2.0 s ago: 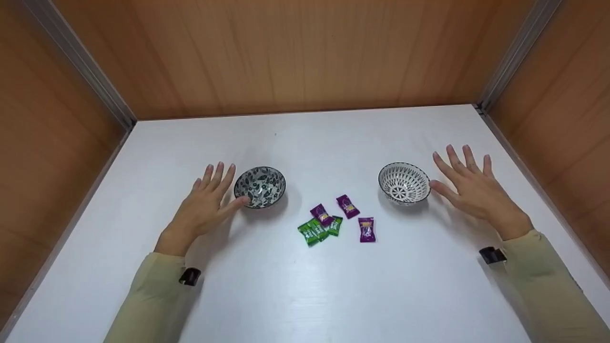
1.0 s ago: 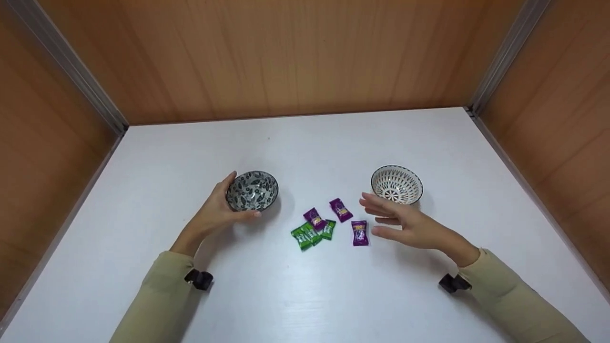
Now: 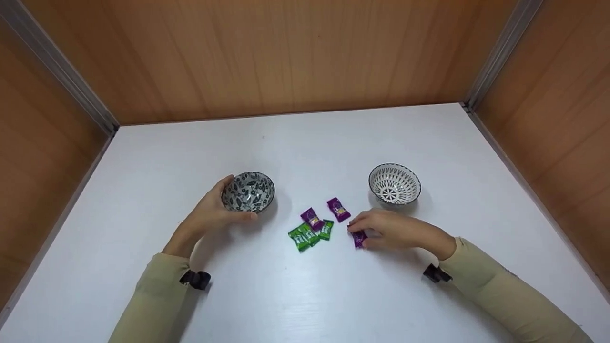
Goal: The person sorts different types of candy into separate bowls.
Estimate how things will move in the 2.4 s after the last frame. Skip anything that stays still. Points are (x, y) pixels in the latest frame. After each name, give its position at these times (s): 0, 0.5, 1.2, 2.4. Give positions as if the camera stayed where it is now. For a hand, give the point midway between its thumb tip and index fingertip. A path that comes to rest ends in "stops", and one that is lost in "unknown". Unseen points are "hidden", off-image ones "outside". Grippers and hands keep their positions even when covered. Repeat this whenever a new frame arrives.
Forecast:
purple wrapped candy: (358, 237) (359, 235) (359, 234) (334, 215)
right hand: (353, 239) (354, 237) (348, 235) (326, 218)

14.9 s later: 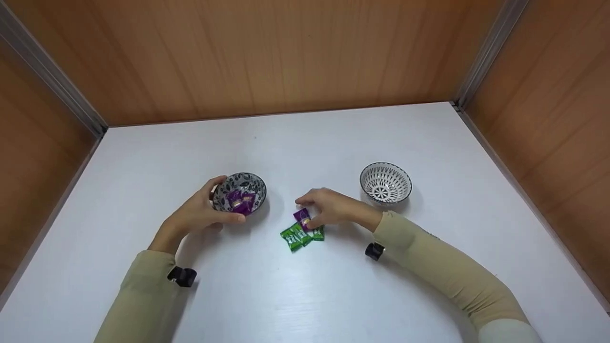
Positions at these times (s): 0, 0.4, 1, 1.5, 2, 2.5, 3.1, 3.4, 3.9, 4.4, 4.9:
purple wrapped candy: (303, 218) (302, 217) (301, 220) (300, 219) (297, 216) (287, 203) (268, 192) (262, 188) (252, 198) stops
right hand: (298, 215) (297, 217) (296, 220) (296, 221) (292, 220) (281, 208) (262, 193) (256, 189) (252, 183) (257, 180) (258, 182)

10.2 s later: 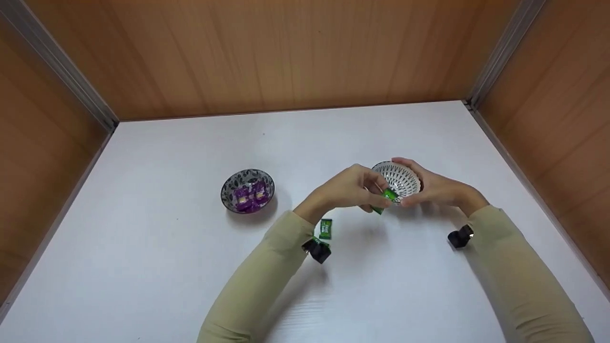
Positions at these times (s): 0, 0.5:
green wrapped candy: (386, 199) (403, 183)
left hand: (385, 202) (405, 181)

